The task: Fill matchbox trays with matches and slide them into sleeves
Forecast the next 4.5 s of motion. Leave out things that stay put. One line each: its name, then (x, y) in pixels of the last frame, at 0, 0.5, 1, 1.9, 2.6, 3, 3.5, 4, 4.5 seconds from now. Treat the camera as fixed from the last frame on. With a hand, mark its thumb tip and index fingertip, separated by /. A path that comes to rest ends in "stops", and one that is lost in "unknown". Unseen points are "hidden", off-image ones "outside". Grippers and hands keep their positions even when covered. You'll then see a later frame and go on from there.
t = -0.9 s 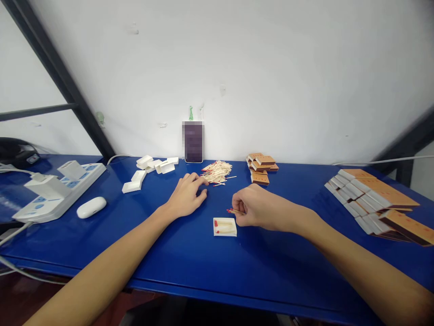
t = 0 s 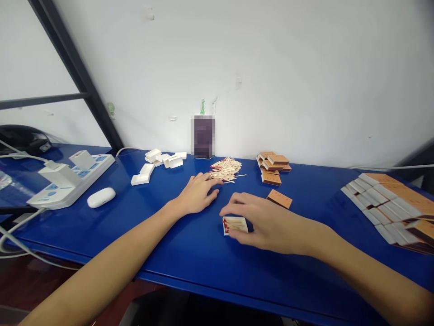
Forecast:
bunch of red-tipped matches: hidden hidden hidden hidden (228, 184) (229, 194) (234, 200) (238, 203) (237, 201)
left hand: (218, 190)/(223, 185) (219, 191)/(223, 185) (219, 191)/(224, 182) (217, 190)/(221, 181) (217, 190)/(226, 185) (217, 192)/(226, 188) (225, 200)/(226, 199) (228, 203)/(232, 202) (223, 201)/(234, 191)
right hand: (232, 232)/(224, 225) (239, 241)/(224, 227) (240, 201)/(232, 194) (240, 184)/(235, 183) (234, 185)/(232, 189) (239, 198)/(238, 203) (242, 203)/(241, 208) (250, 203)/(254, 209) (248, 198)/(248, 204)

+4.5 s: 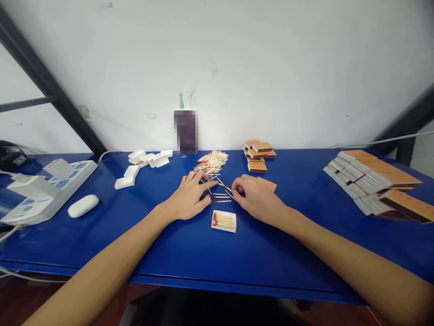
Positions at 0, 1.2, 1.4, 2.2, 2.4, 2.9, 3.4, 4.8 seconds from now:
bunch of red-tipped matches: (223, 194) (220, 203) stops
left hand: (209, 195)/(220, 184) (203, 188)/(208, 187) (208, 190)/(208, 191) (201, 183)/(200, 185) (205, 184)/(204, 185) (199, 177)/(203, 178) (199, 180)/(202, 176) (218, 211)/(216, 197)
right hand: (234, 189)/(234, 195) (224, 195)/(223, 202) (223, 192)/(217, 195) (218, 194)/(221, 197) (217, 184)/(215, 185) (221, 180)/(213, 178) (220, 184)/(220, 187) (222, 212)/(217, 197)

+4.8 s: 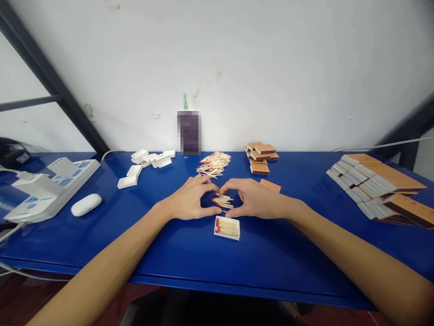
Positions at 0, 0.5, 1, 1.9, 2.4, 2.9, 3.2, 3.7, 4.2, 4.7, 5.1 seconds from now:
white matchbox tray: (227, 227) (227, 227) (227, 227) (228, 230) (226, 227) (223, 224) (226, 223) (227, 224) (229, 224) (229, 222) (223, 212)
bunch of red-tipped matches: (222, 201) (221, 196) (225, 200) (230, 225) (228, 223) hidden hidden hidden hidden hidden hidden
single red-tipped match: hidden hidden hidden hidden (249, 253) (251, 258) (239, 195) hidden hidden hidden hidden
single red-tipped match: hidden hidden hidden (226, 201) (226, 201) (226, 201) (226, 201) (226, 201) (226, 201) (234, 209) (230, 204)
left hand: (221, 212)/(219, 198) (220, 200)/(218, 199) (222, 202)/(221, 203) (220, 229)/(224, 227) (224, 226)/(228, 229) (228, 246)/(235, 217) (230, 242)/(235, 221) (222, 230)/(221, 219) (224, 216)/(218, 216) (227, 235)/(225, 215) (223, 225)/(217, 210)
right hand: (225, 214)/(220, 198) (224, 198)/(222, 197) (230, 202)/(228, 203) (246, 236)/(239, 225) (239, 225)/(238, 222) (262, 260)/(261, 262) (243, 199)/(244, 202) (233, 207)/(234, 208) (240, 221)/(243, 223) (243, 208)/(243, 209) (239, 205)/(242, 207)

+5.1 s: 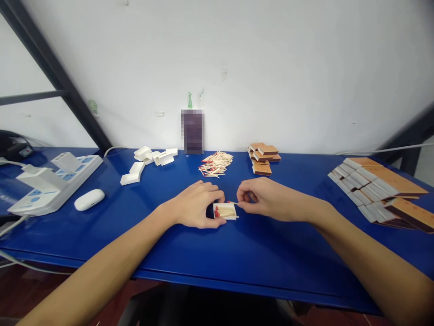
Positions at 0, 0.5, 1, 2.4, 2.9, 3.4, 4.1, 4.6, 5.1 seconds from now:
left hand: (224, 224)/(219, 208) (227, 225)/(218, 209) (201, 179)/(205, 172) (207, 191)/(221, 188) (211, 191)/(220, 184) (210, 191)/(219, 189) (214, 192)/(217, 192) (211, 191)/(223, 185) (200, 188)/(207, 190)
right hand: (242, 204)/(244, 206) (231, 207)/(237, 212) (229, 184)/(223, 186) (234, 191)/(228, 194) (238, 190)/(230, 189) (229, 190)/(225, 192) (233, 195)/(226, 197) (230, 190)/(224, 193) (221, 194)/(217, 197)

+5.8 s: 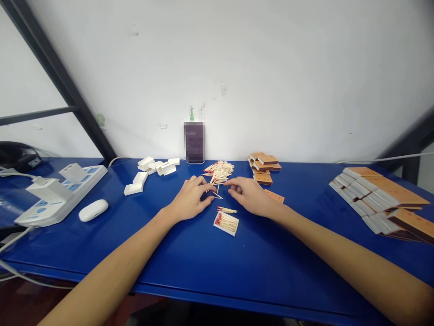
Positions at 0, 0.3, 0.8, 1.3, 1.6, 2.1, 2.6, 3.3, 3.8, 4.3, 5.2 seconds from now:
bunch of red-tipped matches: (227, 210) (227, 210) (227, 210) (227, 210) (227, 210) (227, 210) (227, 210) (226, 205) (231, 207) (234, 206) (240, 205)
left hand: (214, 197)/(216, 193) (214, 197)/(214, 198) (216, 198)/(217, 195) (216, 198)/(215, 194) (201, 192)/(207, 188) (206, 192)/(207, 192) (209, 190)/(209, 192) (215, 201)/(222, 202) (224, 209)/(228, 209) (226, 210)/(227, 207) (230, 218)/(238, 220)
right hand: (230, 190)/(222, 187) (226, 187)/(221, 189) (227, 188)/(229, 192) (231, 189)/(225, 189) (229, 190)/(227, 194) (224, 192)/(220, 191) (222, 193)/(223, 195) (228, 201)/(229, 205) (229, 212)/(226, 206) (229, 206)/(231, 210) (239, 205)/(239, 207)

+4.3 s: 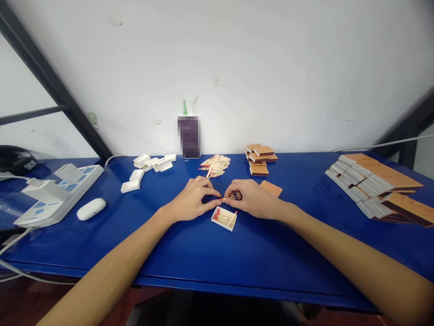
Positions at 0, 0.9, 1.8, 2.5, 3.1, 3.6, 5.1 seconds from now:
bunch of red-tipped matches: (229, 198) (236, 197) (233, 196) (231, 210) (226, 211) hidden hidden
left hand: (222, 203)/(223, 200) (225, 211)/(234, 212) (229, 232)/(215, 218) (226, 223)/(221, 212) (228, 220)/(222, 213) (224, 217)/(228, 200) (227, 229)/(229, 204)
right hand: (225, 199)/(227, 202) (235, 198)/(234, 199) (233, 197)/(234, 200) (235, 213)/(238, 219) (225, 213)/(231, 220) (233, 195)/(230, 191) (240, 214)/(240, 215)

